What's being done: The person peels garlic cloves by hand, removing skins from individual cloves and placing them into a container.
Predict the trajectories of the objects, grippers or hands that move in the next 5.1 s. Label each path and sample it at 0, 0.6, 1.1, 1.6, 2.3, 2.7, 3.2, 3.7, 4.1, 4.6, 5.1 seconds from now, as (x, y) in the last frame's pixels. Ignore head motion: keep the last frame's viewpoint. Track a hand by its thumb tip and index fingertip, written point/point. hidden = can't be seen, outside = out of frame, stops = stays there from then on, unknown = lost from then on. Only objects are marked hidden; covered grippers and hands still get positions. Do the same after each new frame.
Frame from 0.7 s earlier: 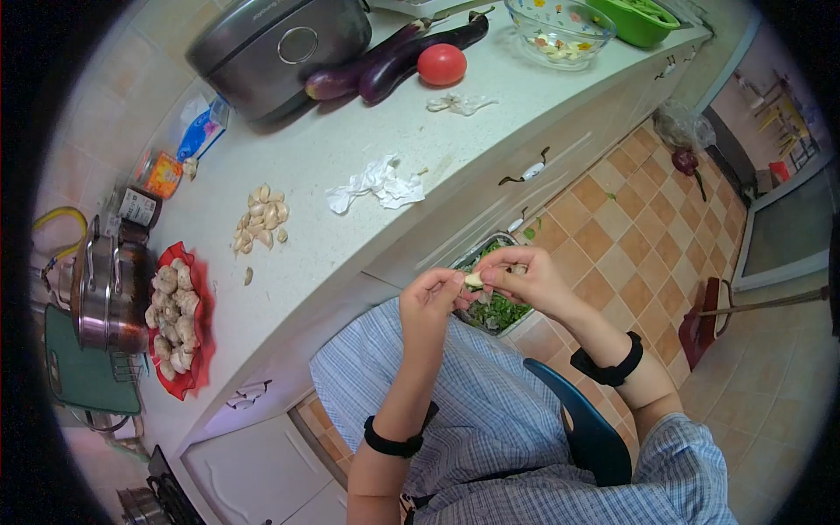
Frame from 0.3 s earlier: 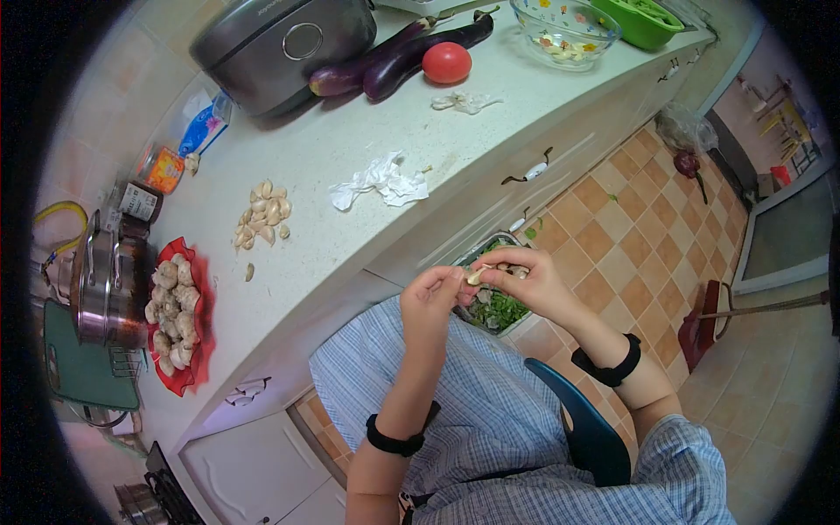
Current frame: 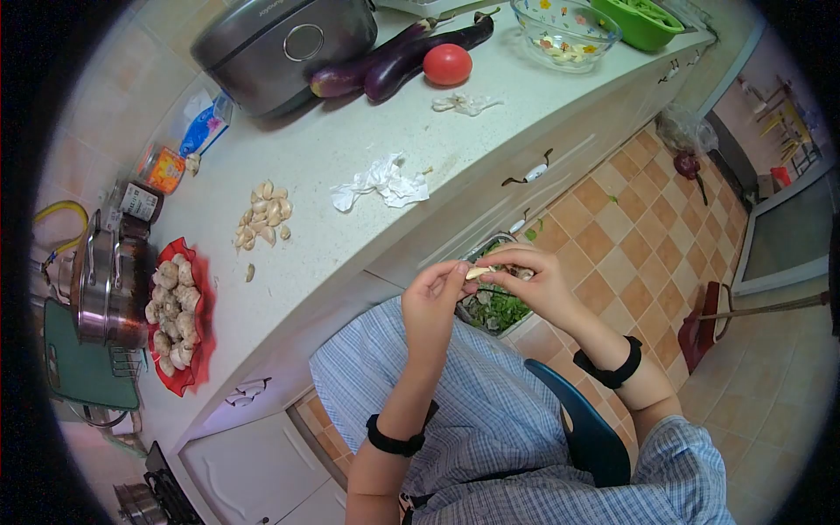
pale garlic clove: (478, 273) (481, 263) (484, 268) (477, 267) (490, 265) (489, 250) (511, 236) (494, 254) (586, 6) hidden hidden
garlic clove with pinkish skin: (524, 273) (521, 276) (512, 278) (517, 276) (525, 271) (513, 291) (531, 277) (522, 286) (529, 241) (537, 162) (468, 269)
left hand: (461, 267)/(465, 264) (471, 261)/(471, 259) (473, 264)/(473, 259) (465, 264)/(462, 259) (478, 266)/(480, 255) (475, 264)/(477, 254) (480, 256)/(475, 241) (481, 277)/(484, 246) (434, 293)/(429, 278) (444, 285)/(449, 269) (458, 273)/(477, 263)
right hand: (490, 277)/(482, 263) (491, 271)/(482, 244) (492, 272)/(479, 251) (485, 278)/(485, 273) (493, 274)/(495, 269) (500, 259)/(495, 262) (526, 236)/(508, 249) (506, 253)/(498, 262) (594, 11)/(596, 30) (535, 115)/(497, 131) (473, 268)/(446, 244)

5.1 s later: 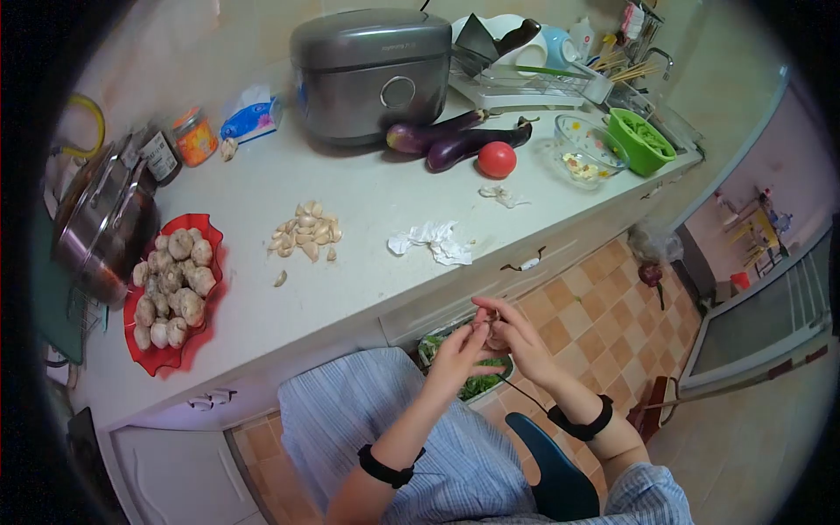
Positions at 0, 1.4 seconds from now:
right hand: (499, 324)/(478, 303) (486, 343)/(485, 330)

